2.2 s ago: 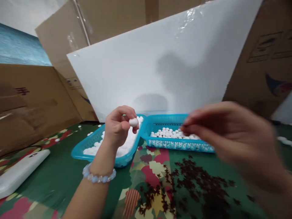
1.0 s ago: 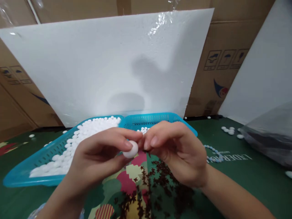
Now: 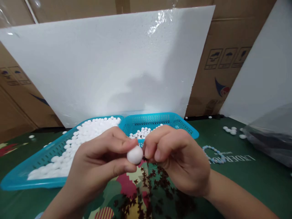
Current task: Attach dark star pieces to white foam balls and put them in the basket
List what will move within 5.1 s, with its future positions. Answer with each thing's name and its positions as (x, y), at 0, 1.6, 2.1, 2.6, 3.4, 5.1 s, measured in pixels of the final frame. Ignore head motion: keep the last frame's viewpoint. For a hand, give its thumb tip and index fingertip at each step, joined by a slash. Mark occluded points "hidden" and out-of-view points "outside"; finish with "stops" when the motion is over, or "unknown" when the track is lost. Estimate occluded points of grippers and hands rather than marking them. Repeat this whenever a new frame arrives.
white foam ball: (135, 155) (143, 158) (134, 149) (136, 135) (137, 138) hidden
dark star piece: (146, 159) hidden hidden (135, 131) hidden hidden
left hand: (137, 163)/(141, 152) (151, 161)/(150, 174) (137, 152)/(136, 151) (134, 130)/(138, 126) (128, 133)/(142, 140) unknown

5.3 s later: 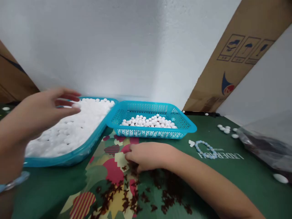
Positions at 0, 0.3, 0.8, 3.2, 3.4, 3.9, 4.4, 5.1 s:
white foam ball: (76, 107) (113, 116) (132, 130) hidden hidden hidden hidden hidden
white foam ball: hidden hidden hidden (81, 107) (101, 114) (118, 135) (119, 144) (127, 167)
dark star piece: hidden hidden hidden hidden (130, 134) (125, 129) (128, 135) hidden
left hand: (84, 105)/(81, 96) (118, 118)/(116, 113) (132, 138)/(136, 128) (83, 110)/(87, 104) (103, 118)/(96, 105) (116, 139)/(128, 134) (119, 148)/(131, 153) unknown
right hand: (139, 171)/(132, 164) (139, 157)/(136, 162) (149, 137)/(148, 140) unknown

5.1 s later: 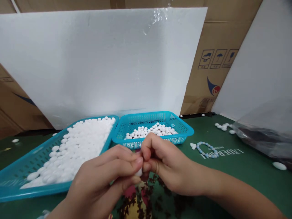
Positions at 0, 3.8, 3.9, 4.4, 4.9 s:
right hand: (139, 163)/(147, 160) (256, 100)/(250, 98) unknown

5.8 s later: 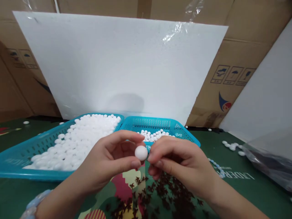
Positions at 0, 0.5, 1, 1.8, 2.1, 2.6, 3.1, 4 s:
white foam ball: (141, 153) (145, 155) (146, 158) (148, 168) (149, 167) (152, 170) (151, 165) (160, 137)
dark star piece: (149, 155) (152, 158) (154, 159) hidden hidden hidden hidden hidden
left hand: (142, 163)/(145, 143) (145, 161)/(149, 154) (147, 166)/(140, 171) (150, 173)/(140, 183) (152, 172)/(140, 184) (156, 173)/(146, 183) (156, 172)/(143, 166) (123, 116)/(123, 110)
right hand: (154, 161)/(152, 170) (157, 157)/(154, 163) (160, 153)/(156, 164) (161, 155)/(149, 163) (160, 157)/(150, 163) (160, 161)/(152, 168) (159, 156)/(164, 163) (159, 135)/(158, 137)

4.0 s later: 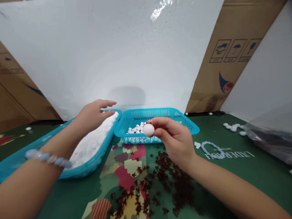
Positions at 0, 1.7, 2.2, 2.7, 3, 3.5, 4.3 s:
right hand: (149, 128)/(146, 130) (128, 134)/(120, 135) (95, 127)/(98, 124) (74, 132)/(76, 131) (81, 115)/(83, 116) (80, 115)/(79, 117) (123, 117)/(124, 97)

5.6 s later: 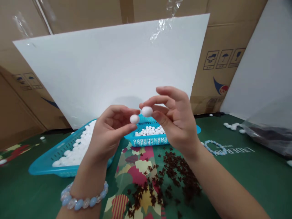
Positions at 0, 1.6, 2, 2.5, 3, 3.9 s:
white foam ball: (147, 111) (153, 111) (148, 117) (132, 128) (133, 129) (138, 106)
right hand: (153, 113)/(157, 94) (154, 112)/(155, 106) (148, 121)/(148, 115) (137, 132)/(136, 124) unknown

